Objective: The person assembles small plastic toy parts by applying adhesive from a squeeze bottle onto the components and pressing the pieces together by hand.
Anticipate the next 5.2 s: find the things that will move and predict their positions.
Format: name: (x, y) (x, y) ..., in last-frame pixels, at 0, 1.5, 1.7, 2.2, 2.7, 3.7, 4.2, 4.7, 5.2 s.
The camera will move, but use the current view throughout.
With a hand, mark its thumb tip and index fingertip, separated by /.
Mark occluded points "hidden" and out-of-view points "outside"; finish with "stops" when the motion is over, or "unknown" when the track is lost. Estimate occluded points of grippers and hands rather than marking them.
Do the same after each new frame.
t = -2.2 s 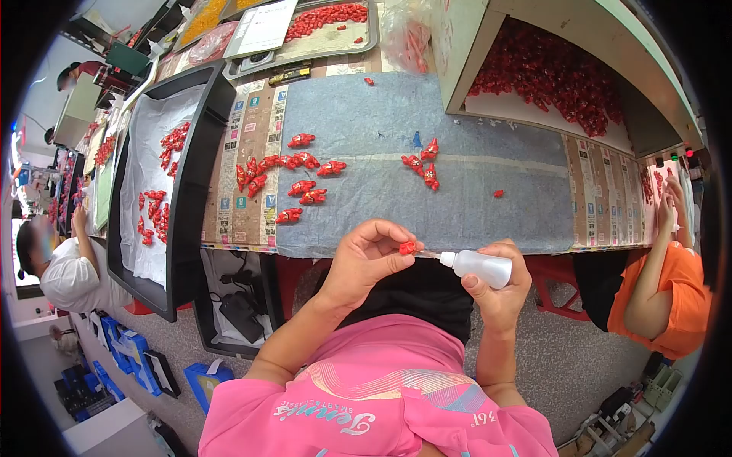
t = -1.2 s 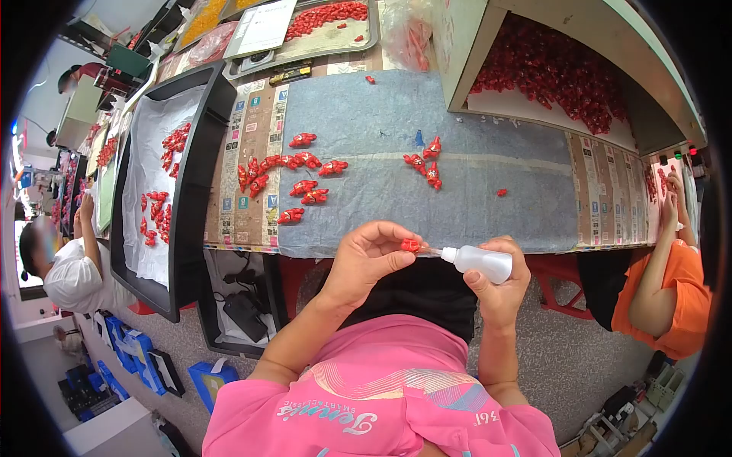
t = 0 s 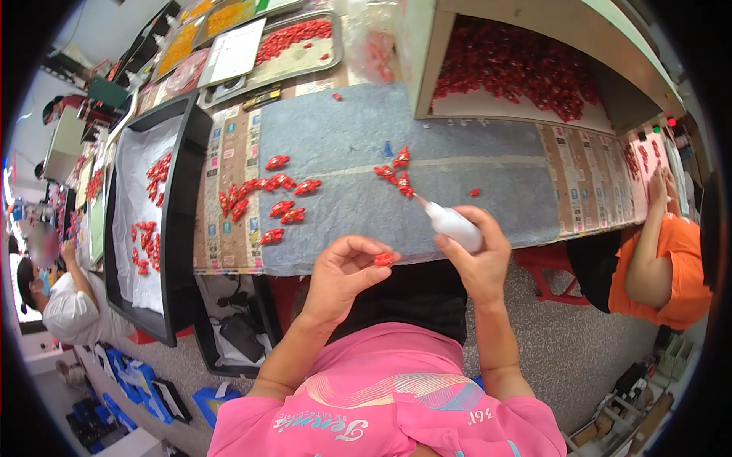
white squeeze glue bottle: (454, 226) (432, 205) stops
red and gold toy body: (384, 259) (402, 270) (403, 272) (406, 273) (409, 275) (412, 275) (411, 279) (414, 278) (416, 276)
small red toy piece: (475, 192) (418, 272) (414, 268) (414, 269) (415, 273) (423, 277) (419, 285) (422, 284) (423, 280)
left hand: (388, 274)/(378, 254) (406, 284)/(395, 265) (406, 282)/(395, 268) (406, 278)/(400, 269) (403, 278)/(402, 274) (401, 286)/(401, 274) (406, 291)/(398, 283) (408, 288)/(402, 280) (405, 282)/(399, 270)
right hand: (439, 236)/(457, 213) (426, 281)/(426, 269) (420, 278)/(422, 265) (420, 277)/(422, 266) (422, 277)/(421, 269) (430, 282)/(429, 269) (425, 286)/(429, 278) (427, 283)/(430, 277) (430, 280)/(430, 269)

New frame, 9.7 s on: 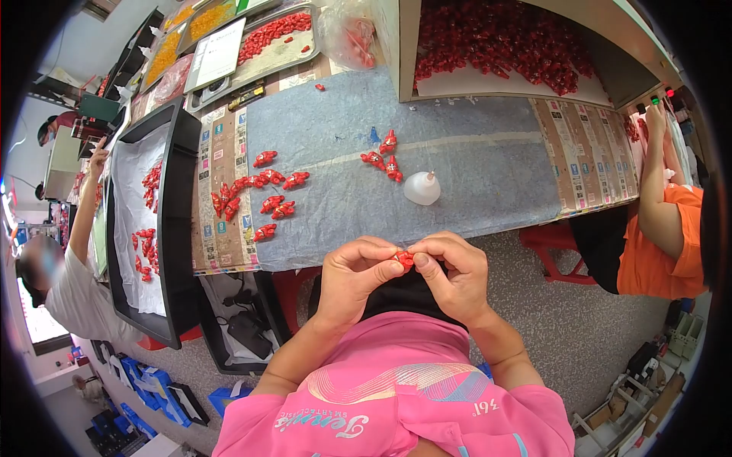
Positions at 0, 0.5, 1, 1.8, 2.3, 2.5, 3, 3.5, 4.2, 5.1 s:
white squeeze glue bottle: (422, 187) (422, 187) (422, 187) (422, 187) (422, 187) (422, 187) (422, 187) (430, 195) (495, 229) (486, 239)
red and gold toy body: (404, 259) (400, 260) (393, 256) (395, 259) (324, 213) (317, 208) stops
red and gold toy body: (393, 169) (393, 169) (393, 169) (393, 169) (393, 169) (393, 169) (393, 169) (398, 179) (407, 207) (407, 233)
left hand: (397, 267)/(393, 256) (395, 269)/(389, 256) (387, 268)/(378, 254) (389, 269)/(381, 257) (324, 225)/(317, 216) (313, 221)/(308, 212) (315, 238)/(309, 233) (380, 182)/(394, 169) (406, 221)/(407, 202) (401, 242)/(408, 221)
right hand: (416, 257)/(415, 251) (411, 258)/(411, 249) (407, 259)/(407, 246) (406, 258)/(405, 248) (432, 240)/(429, 230) (446, 228)/(443, 219) (475, 192)/(477, 176) (423, 207)/(433, 174) (483, 243)/(504, 202) (473, 250)/(487, 223)

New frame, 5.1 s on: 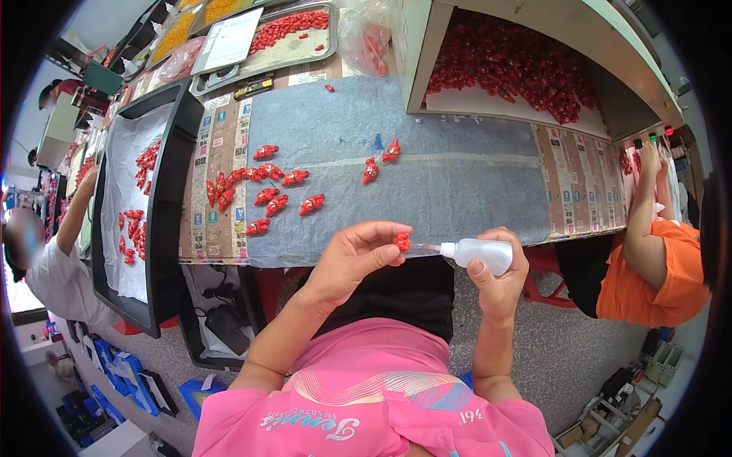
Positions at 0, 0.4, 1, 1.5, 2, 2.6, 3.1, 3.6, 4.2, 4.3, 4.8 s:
white squeeze glue bottle: (480, 255) (477, 254) (474, 256) (472, 258) (467, 260) (466, 258) (465, 257) (466, 258) (464, 233) (458, 219) (436, 192)
red and gold toy body: (401, 242) (401, 243) (400, 243) (396, 245) (394, 245) (393, 240) (397, 239) (394, 240) (391, 242) (387, 243) (380, 249)

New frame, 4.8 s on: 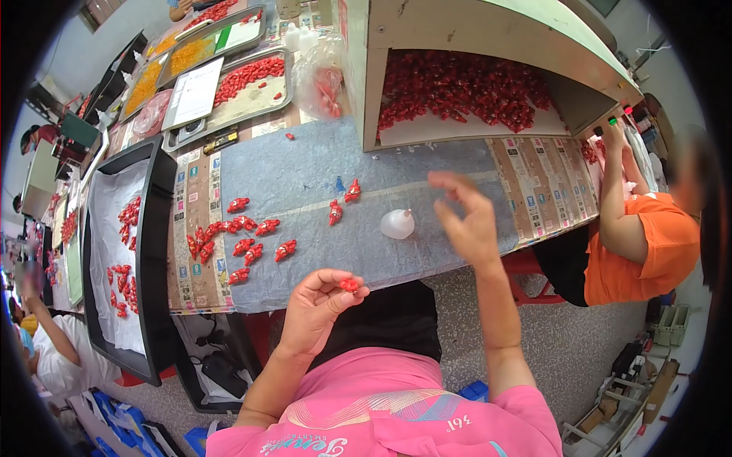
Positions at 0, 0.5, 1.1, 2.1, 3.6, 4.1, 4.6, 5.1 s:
red and gold toy body: (350, 284) (349, 288) (356, 282) (373, 294) (375, 297) (372, 293) (376, 299) (373, 301)
small red toy piece: hidden hidden (443, 188) (379, 289) (379, 298) (382, 293) (382, 304) (382, 304)
left hand: (349, 295)/(348, 277) (348, 300)/(345, 282) (355, 293)/(354, 276) (372, 300)/(367, 290) (372, 303)/(369, 300) (363, 302)/(363, 292) (369, 307)/(365, 300) (367, 309)/(363, 300)
right hand: (440, 205)/(436, 180) (424, 113)/(419, 106) (447, 196)/(445, 188) (386, 298)/(386, 286) (382, 304)/(384, 292) (388, 301)/(387, 285) (388, 303)/(388, 293) (387, 305)/(388, 295)

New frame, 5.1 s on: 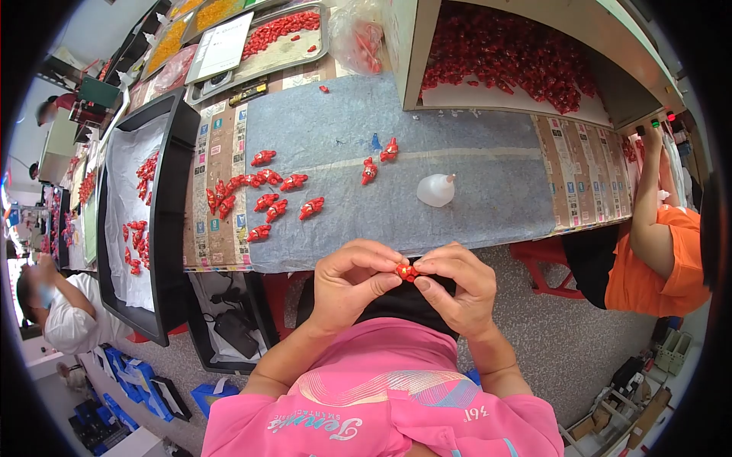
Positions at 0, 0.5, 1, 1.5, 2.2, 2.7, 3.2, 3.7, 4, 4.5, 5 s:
white squeeze glue bottle: (436, 190) (436, 190) (436, 190) (436, 190) (436, 190) (436, 190) (436, 190) (448, 204) (462, 246) (472, 244) (465, 244)
red and gold toy body: (311, 208) (311, 208) (311, 208) (311, 208) (311, 208) (303, 196) (293, 182) stops
red and gold toy body: (405, 272) (401, 273) (395, 272) (397, 269) (399, 266) (321, 209) (308, 202) (295, 194) stops
red and gold toy body: (369, 171) (369, 171) (369, 171) (369, 171) (369, 171) (369, 171) (369, 171) (364, 184) (370, 217) (384, 236) (387, 237)
left hand: (397, 281)/(393, 270) (394, 284)/(389, 274) (389, 284)/(381, 274) (390, 279)/(386, 269) (392, 274)/(386, 264) (320, 219)/(313, 211) (336, 195)/(331, 182) (365, 193)/(365, 172) (370, 231)/(373, 210) (381, 246)/(388, 223) (381, 248)/(390, 225)
right hand: (419, 278)/(421, 267) (413, 279)/(415, 269) (408, 278)/(410, 266) (409, 272)/(409, 263) (411, 268)/(410, 258) (455, 239)/(454, 229) (454, 215)/(469, 192) (440, 213)/(454, 184) (444, 262)/(460, 219) (450, 264)/(472, 230) (449, 257)/(464, 229)

